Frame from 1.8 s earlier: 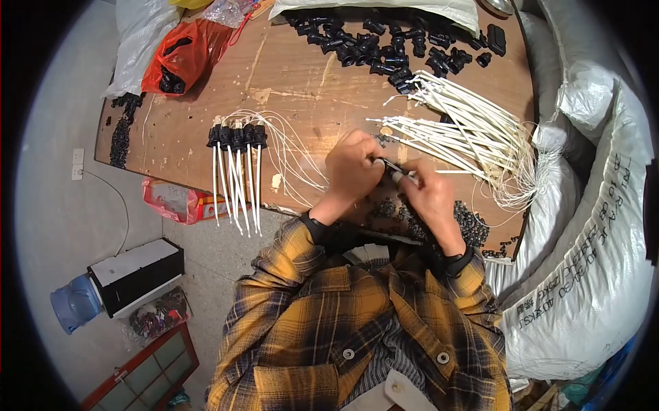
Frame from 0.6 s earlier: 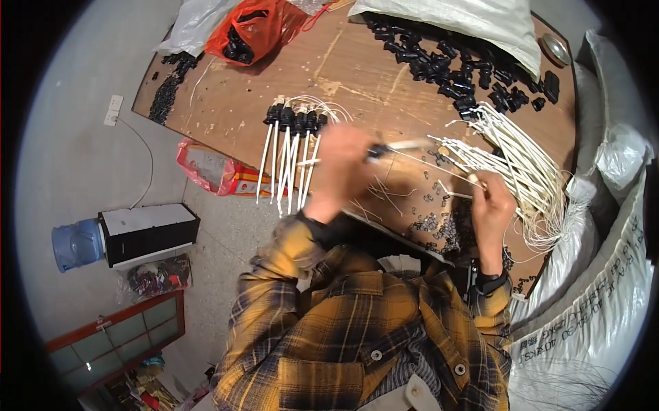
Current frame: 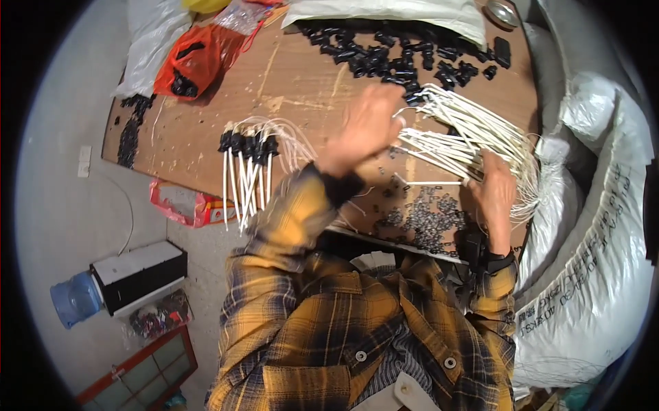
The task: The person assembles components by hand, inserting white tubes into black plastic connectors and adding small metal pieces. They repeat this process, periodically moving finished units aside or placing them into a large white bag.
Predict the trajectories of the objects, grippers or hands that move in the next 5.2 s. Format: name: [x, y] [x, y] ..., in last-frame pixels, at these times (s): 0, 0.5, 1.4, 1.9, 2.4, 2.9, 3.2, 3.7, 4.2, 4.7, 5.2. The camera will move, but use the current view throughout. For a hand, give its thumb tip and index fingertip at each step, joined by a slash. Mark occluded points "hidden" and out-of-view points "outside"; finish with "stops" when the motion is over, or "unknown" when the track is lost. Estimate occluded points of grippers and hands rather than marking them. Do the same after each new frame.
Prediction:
black plastic connector: hidden [372, 110] [371, 152] [379, 153] [383, 170] [389, 186] [387, 189] [383, 201] [382, 198] [380, 201] [407, 221]
white tube with string: hidden [447, 136] [411, 166] [361, 165] [352, 177] [355, 192] [347, 188] [346, 195] [345, 202] [344, 209] [378, 235]
left hand: [391, 117]/[397, 91] [367, 113]/[378, 100] [368, 149]/[375, 148] [380, 169]/[378, 159] [371, 175]/[386, 161] [381, 190]/[399, 179] [380, 184]/[392, 180] [369, 202]/[388, 184] [372, 200]/[387, 185] [374, 202]/[382, 194] [325, 193]/[329, 181]
right hand: [464, 174]/[472, 159] [463, 157]/[467, 150] [444, 178]/[445, 171] [405, 193]/[406, 181] [411, 184]/[410, 175] [405, 193]/[398, 177] [402, 196]/[396, 183] [397, 193]/[396, 188] [393, 202]/[393, 195] [393, 204]/[391, 194] [417, 215]/[413, 215]

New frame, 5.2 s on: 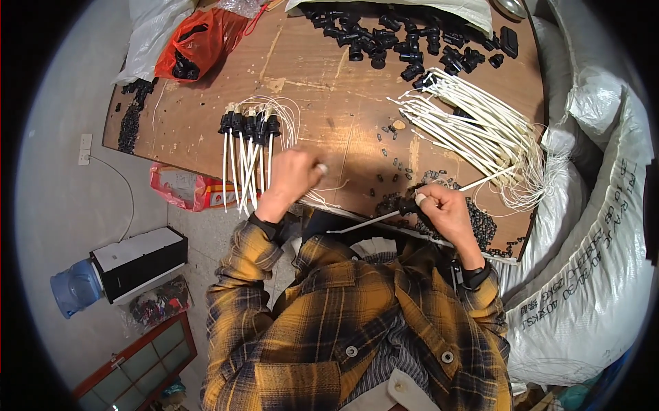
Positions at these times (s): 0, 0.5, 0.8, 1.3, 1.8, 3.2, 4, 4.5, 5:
black plastic connector: [409, 206] [402, 177] [397, 169] [385, 160] [398, 170] [290, 131] hidden hidden hidden
white tube with string: [379, 219] [375, 182] [351, 175] [347, 171] [354, 161] [263, 155] hidden hidden hidden
black plastic connector: hidden hidden hidden hidden hidden hidden [386, 62] [382, 113] [386, 138]
white tube with string: hidden hidden hidden hidden hidden hidden [454, 146] [433, 136] [425, 154]
left hand: [325, 176]/[329, 163] [380, 160]/[396, 132] [390, 152]/[416, 128] [383, 161]/[392, 151] [396, 171]/[410, 153] [288, 134]/[286, 124] [384, 66]/[386, 51] [384, 116]/[390, 108] [396, 147]/[395, 142]
right hand: [420, 199]/[415, 199] [412, 169]/[409, 171] [401, 162]/[394, 167] [398, 164]/[394, 160] [412, 167]/[406, 159] [429, 142]/[428, 133] [482, 158]/[482, 152] [450, 158]/[448, 144] [471, 173]/[466, 153]

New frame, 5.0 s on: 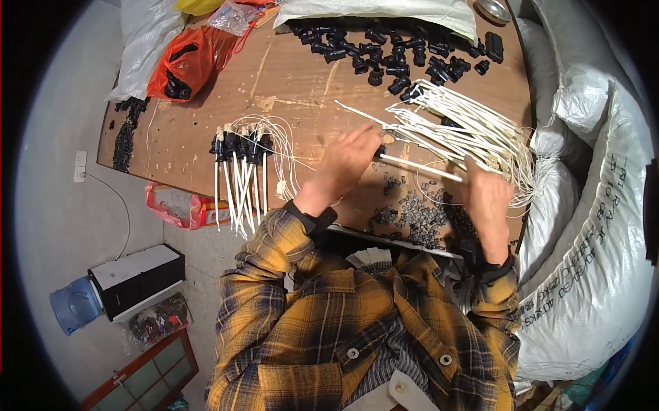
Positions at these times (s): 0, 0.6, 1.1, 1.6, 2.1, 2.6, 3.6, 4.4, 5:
black plastic connector: [378, 152] [380, 160] [379, 168] [384, 180] [390, 192] [369, 193] [320, 196] [349, 176] [382, 184]
white tube with string: [417, 166] [361, 172] [345, 174] [345, 185] [363, 196] [344, 188] [299, 209] [307, 192] [329, 180]
left hand: [388, 161]/[387, 156] [383, 168]/[386, 160] [364, 172]/[383, 158] [374, 180]/[389, 173] [364, 151]/[374, 146] [400, 181]/[410, 174] [319, 195]/[321, 183] [340, 172]/[344, 166] [370, 188]/[376, 177]
right hand: [463, 182]/[457, 163] [396, 189]/[394, 178] [408, 178]/[406, 170] [397, 187]/[393, 172] [404, 187]/[401, 185] [404, 179]/[395, 176] [336, 188]/[333, 180] [373, 184]/[371, 173] [400, 185]/[393, 172]

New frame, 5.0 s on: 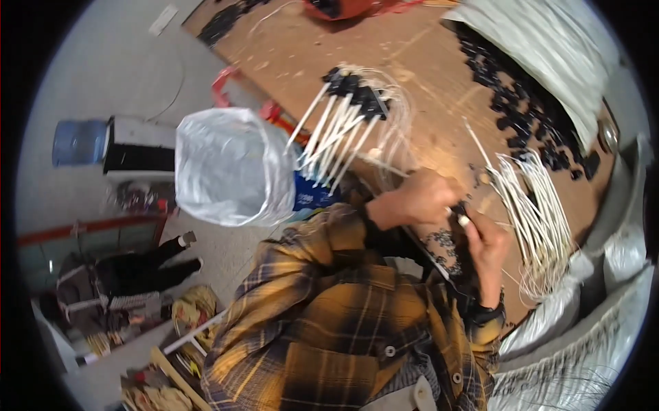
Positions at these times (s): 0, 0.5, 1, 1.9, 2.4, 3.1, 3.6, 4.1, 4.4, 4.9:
black plastic connector: [456, 210] [448, 201] [313, 69] stops
white tube with string: [407, 176] [395, 179] [298, 99] [299, 108] stops
large white and blue bag: [242, 170] [242, 170] [242, 170] [233, 175] [223, 205] [230, 213] [238, 230] [242, 213] [241, 220] [235, 220]
left hand: [441, 206]/[452, 200] [433, 197]/[437, 194] [319, 77]/[316, 63] [205, 213]/[202, 195] [225, 255]/[226, 231] [292, 242]/[291, 230] [307, 238]/[308, 231] [315, 235]/[311, 224] [306, 235]/[303, 218] [288, 233]/[287, 214]
right hand: [467, 220]/[468, 206] [447, 207]/[450, 201] [440, 202]/[438, 190] [278, 182]/[277, 154] [268, 180]/[252, 162] [253, 156]/[238, 149] [246, 171]/[231, 168] [266, 157]/[255, 140] [269, 162]/[260, 140] [267, 163]/[260, 138]

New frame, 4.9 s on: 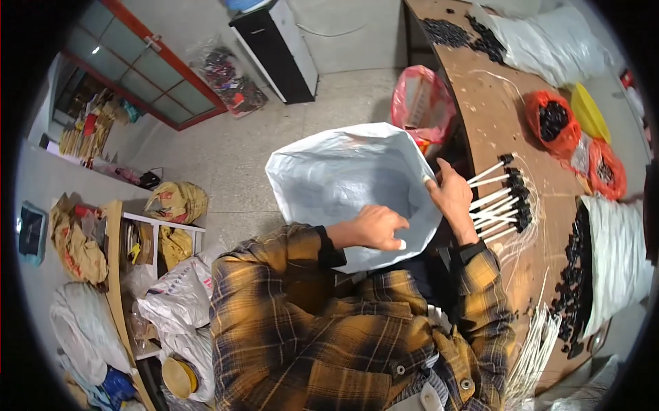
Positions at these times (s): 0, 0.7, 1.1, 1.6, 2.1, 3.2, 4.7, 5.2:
black plastic connector: hidden hidden hidden hidden hidden [546, 284] [516, 322] [520, 306]
white tube with string: hidden hidden hidden [524, 327] [534, 304] [531, 338] [522, 305] [514, 296]
large white and blue bag: [355, 193] [394, 186] stops
left hand: [396, 247]/[401, 230] [429, 229]/[442, 223] [566, 331]/[571, 334] [538, 285]/[543, 288] [534, 271]/[538, 271] [544, 282]/[556, 281] [519, 312]/[525, 317] [516, 314]/[520, 314]
right hand: [424, 180]/[434, 158] [483, 214]/[496, 190] [532, 290]/[549, 271] [517, 357]/[520, 354] [523, 337]/[528, 332] [513, 359]/[519, 349] [529, 345]/[542, 339] [510, 335]/[517, 328]

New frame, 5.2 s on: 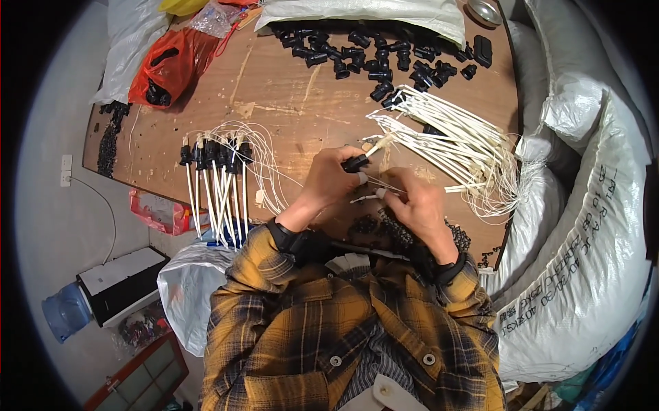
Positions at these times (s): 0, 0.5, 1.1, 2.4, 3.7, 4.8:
black plastic connector: [355, 163] [360, 168] [369, 169] [381, 188] [388, 188] [373, 174]
white tube with string: [335, 175] [330, 181] [338, 186] [331, 191] [355, 192] [331, 179]
left hand: [362, 173]/[368, 164] [354, 181]/[369, 164] [365, 181]/[379, 164] [372, 196]/[391, 178] [353, 153]/[361, 140] [370, 175]/[374, 168]
right hand: [388, 189]/[384, 175] [399, 181]/[397, 174] [396, 183]/[395, 177] [393, 191]/[389, 181] [399, 179]/[397, 183] [385, 188]/[386, 180]

